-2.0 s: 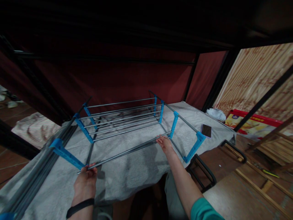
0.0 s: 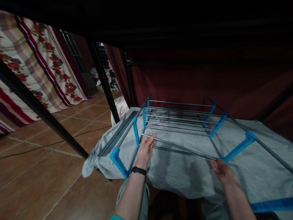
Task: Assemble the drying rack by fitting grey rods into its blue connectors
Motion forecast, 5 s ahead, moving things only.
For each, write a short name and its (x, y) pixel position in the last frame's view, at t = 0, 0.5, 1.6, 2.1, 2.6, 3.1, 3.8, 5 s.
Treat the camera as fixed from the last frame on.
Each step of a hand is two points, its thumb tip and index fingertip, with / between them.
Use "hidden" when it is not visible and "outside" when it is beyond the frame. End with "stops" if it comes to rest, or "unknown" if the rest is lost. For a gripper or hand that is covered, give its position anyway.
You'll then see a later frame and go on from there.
grey metal rod: (181, 148) (181, 146) (150, 126) (157, 123) (175, 142) (182, 148) (184, 156) (130, 153)
left hand: (154, 138)/(152, 136) (160, 139)/(158, 135) (176, 144)/(171, 135) (171, 165)/(168, 155) (151, 197)/(150, 187) (153, 197)/(152, 184) (153, 210)/(155, 207) (150, 172)/(151, 162)
right hand: (217, 162)/(221, 161) (215, 162)/(218, 160) (201, 165)/(201, 167) (199, 191)/(194, 181) (204, 204)/(197, 189) (210, 165)/(206, 159) (187, 149)/(184, 148) (182, 195)/(176, 183)

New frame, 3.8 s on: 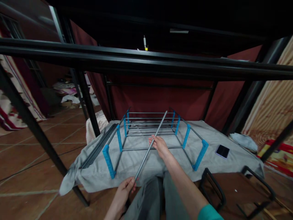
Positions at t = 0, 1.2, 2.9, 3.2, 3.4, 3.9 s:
grey metal rod: (152, 142) (118, 144) (136, 154) (146, 156) (146, 152) (155, 152)
left hand: (136, 178)/(138, 182) (132, 150)/(132, 148) (114, 147)/(111, 146) (117, 150)/(115, 150) (116, 150)/(113, 150) (126, 154)/(123, 152)
right hand: (152, 136)/(152, 138) (152, 161)/(148, 158) unknown

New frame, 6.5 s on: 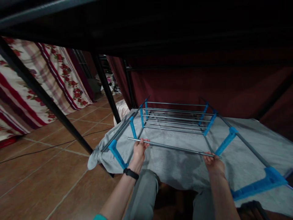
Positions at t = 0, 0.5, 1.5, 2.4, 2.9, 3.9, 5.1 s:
grey metal rod: (172, 147) (167, 141) (153, 115) (173, 127) (173, 128) (152, 137) (170, 147)
left hand: (143, 139)/(143, 140) (152, 134)/(149, 133) (167, 138)/(165, 133) (156, 154)/(158, 147) (165, 154)/(164, 152) (140, 129)/(139, 131) (147, 138)/(147, 138)
right hand: (213, 157)/(213, 155) (208, 157)/(209, 154) (171, 157)/(172, 156) (179, 145)/(179, 143) (169, 132)/(170, 130) (170, 144)/(165, 139) (209, 158)/(210, 160)

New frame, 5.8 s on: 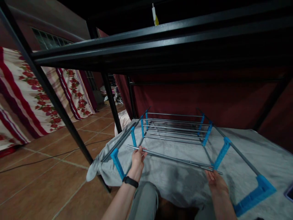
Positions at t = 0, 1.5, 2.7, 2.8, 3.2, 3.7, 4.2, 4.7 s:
grey metal rod: (169, 158) (169, 153) (161, 154) (161, 154) (163, 156) (164, 153) (159, 149) (160, 152)
left hand: (142, 148)/(142, 148) (146, 141)/(143, 140) (135, 143)/(134, 142) (135, 144)/(134, 143) (138, 146)/(137, 144) (144, 146)/(142, 144) (144, 144)/(141, 142) (147, 147)/(144, 147)

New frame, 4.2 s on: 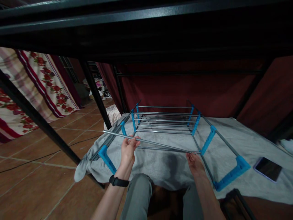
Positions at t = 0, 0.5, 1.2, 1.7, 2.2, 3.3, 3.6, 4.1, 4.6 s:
grey metal rod: (151, 142) (152, 145) (149, 144) (144, 139) (144, 122) (167, 122) (150, 117) (142, 123) (150, 135)
left hand: (136, 138)/(132, 137) (138, 141)/(135, 141) (149, 142)/(146, 142) (151, 140)/(150, 140) (156, 143)/(155, 137) (157, 136)/(158, 138) (158, 128)/(155, 129) (163, 130)/(160, 132) (151, 132)/(150, 134)
right hand: (191, 153)/(194, 154) (186, 151)/(188, 152) (183, 152)/(184, 151) (184, 154)/(186, 155) (172, 159)/(171, 158) (170, 144)/(169, 141) (175, 143)/(174, 142) (175, 143)/(173, 144) (185, 141)/(186, 142)

